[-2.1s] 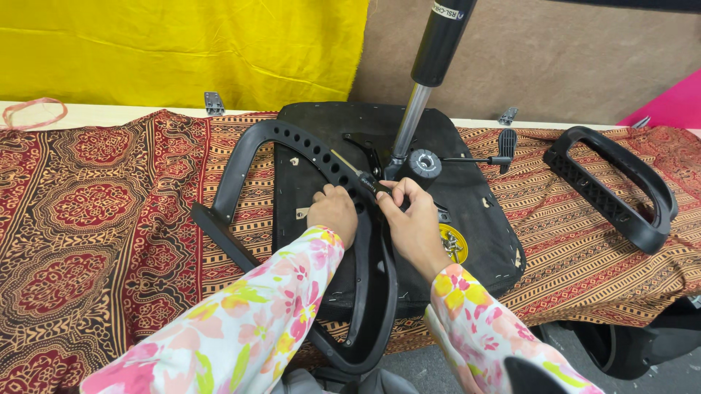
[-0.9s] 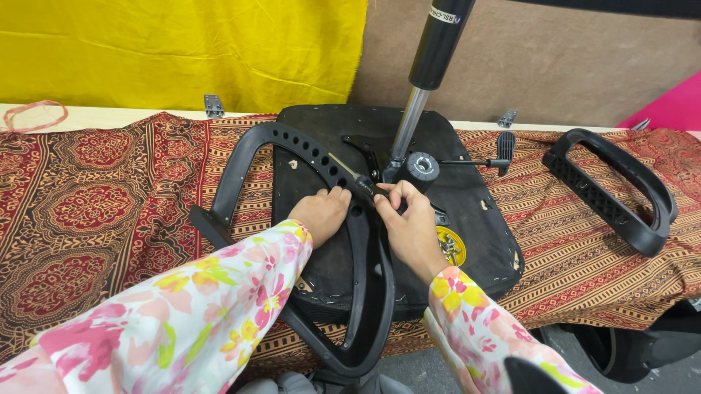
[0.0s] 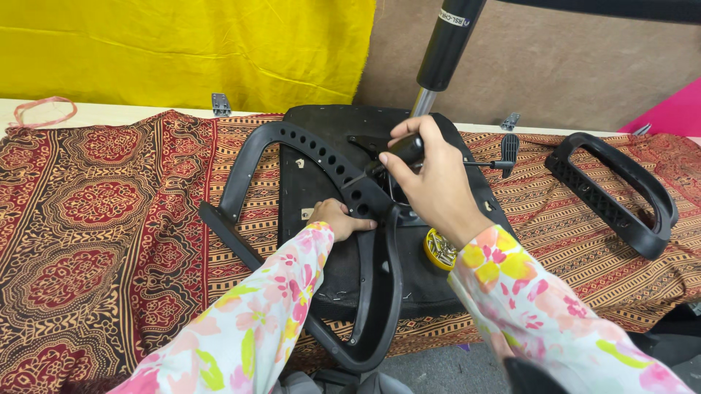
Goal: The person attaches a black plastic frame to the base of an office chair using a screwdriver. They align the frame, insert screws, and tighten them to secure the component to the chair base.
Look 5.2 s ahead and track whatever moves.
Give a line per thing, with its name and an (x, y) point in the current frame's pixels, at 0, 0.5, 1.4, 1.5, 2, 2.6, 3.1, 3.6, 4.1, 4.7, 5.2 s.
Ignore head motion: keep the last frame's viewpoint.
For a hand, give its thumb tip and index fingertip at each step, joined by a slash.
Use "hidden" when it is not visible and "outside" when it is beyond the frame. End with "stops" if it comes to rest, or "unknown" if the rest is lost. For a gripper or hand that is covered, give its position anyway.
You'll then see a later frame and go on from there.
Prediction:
black-handled screwdriver: (389, 160) (367, 168) (360, 173) (352, 176) (325, 174) (318, 170) stops
black plastic armrest frame: (373, 224) (373, 226) (373, 224) (371, 228) (368, 243) (366, 246) (364, 252) (365, 259) (364, 263) stops
left hand: (374, 226)/(343, 217) (374, 226)/(345, 224) (374, 227)/(341, 214) (366, 221)/(339, 208) (349, 216)/(345, 210) (349, 215)/(342, 214) (345, 216)/(335, 208) (349, 218)/(338, 212) (350, 219)/(338, 210) (346, 215)/(338, 203) (346, 217)/(337, 210)
right hand: (384, 156)/(399, 136) (358, 162)/(366, 135) (351, 172)/(357, 147) (346, 177)/(349, 156) (311, 179)/(321, 156) (309, 179)/(307, 155) (301, 180)/(304, 156) (307, 177)/(300, 152) (308, 180)/(304, 150) (319, 183)/(304, 141) (314, 180)/(305, 148)

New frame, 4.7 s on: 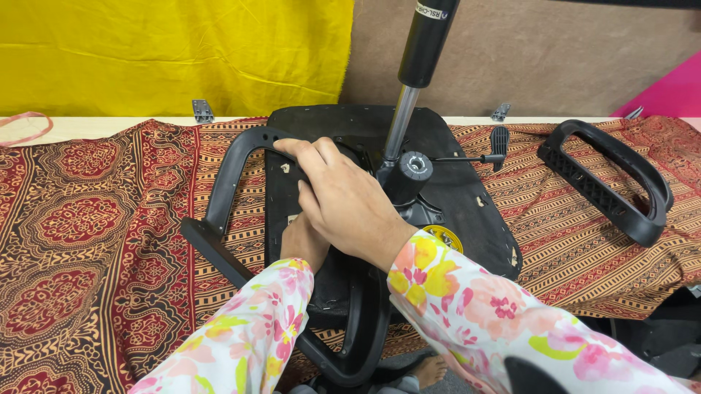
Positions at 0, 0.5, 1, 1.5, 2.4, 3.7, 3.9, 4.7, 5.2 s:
left hand: (336, 216)/(327, 203) (336, 217)/(328, 211) (339, 218)/(333, 206) (337, 219)/(329, 200) (349, 226)/(334, 201) (339, 218)/(333, 203) stops
right hand: (299, 187)/(279, 144) (294, 184)/(281, 150) (294, 188)/(281, 160) (295, 191)/(289, 159) (300, 183)/(284, 140) (295, 184)/(290, 165) (292, 185)/(285, 169) (293, 182)/(292, 146) (295, 182)/(280, 144)

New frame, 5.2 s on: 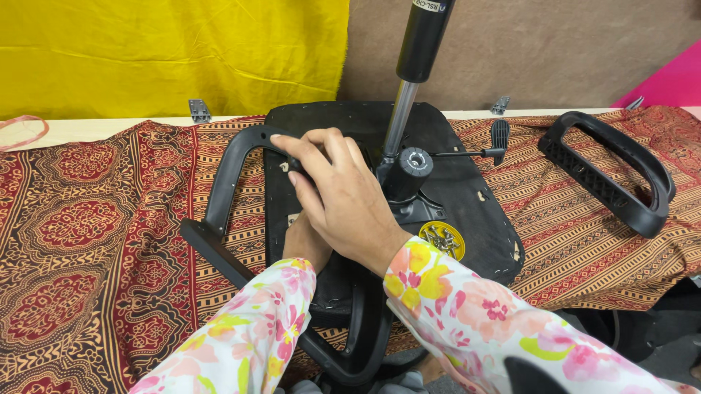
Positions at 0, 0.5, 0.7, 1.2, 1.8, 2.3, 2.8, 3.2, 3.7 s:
black-handled screwdriver: (298, 167) (302, 180) (301, 172) (301, 165) (302, 174) (301, 182) (300, 192) (304, 189) (312, 176)
black plastic armrest frame: (359, 268) (358, 270) (359, 269) (359, 267) (359, 271) (356, 283) (354, 284) (356, 277) (357, 273)
left hand: (340, 216)/(330, 199) (341, 217)/(336, 198) (341, 216)/(337, 201) (339, 216)/(335, 201) (340, 218)/(333, 199) (345, 212)/(345, 187) (340, 214)/(338, 191) (341, 217)/(341, 199) (337, 218)/(335, 201)
right hand: (294, 179)/(279, 141) (284, 189)/(279, 160) (294, 177)/(283, 152) (297, 176)/(283, 144) (296, 185)/(283, 153) (295, 191)/(282, 159) (286, 200)/(277, 177) (291, 202)/(289, 172) (302, 183)/(291, 155)

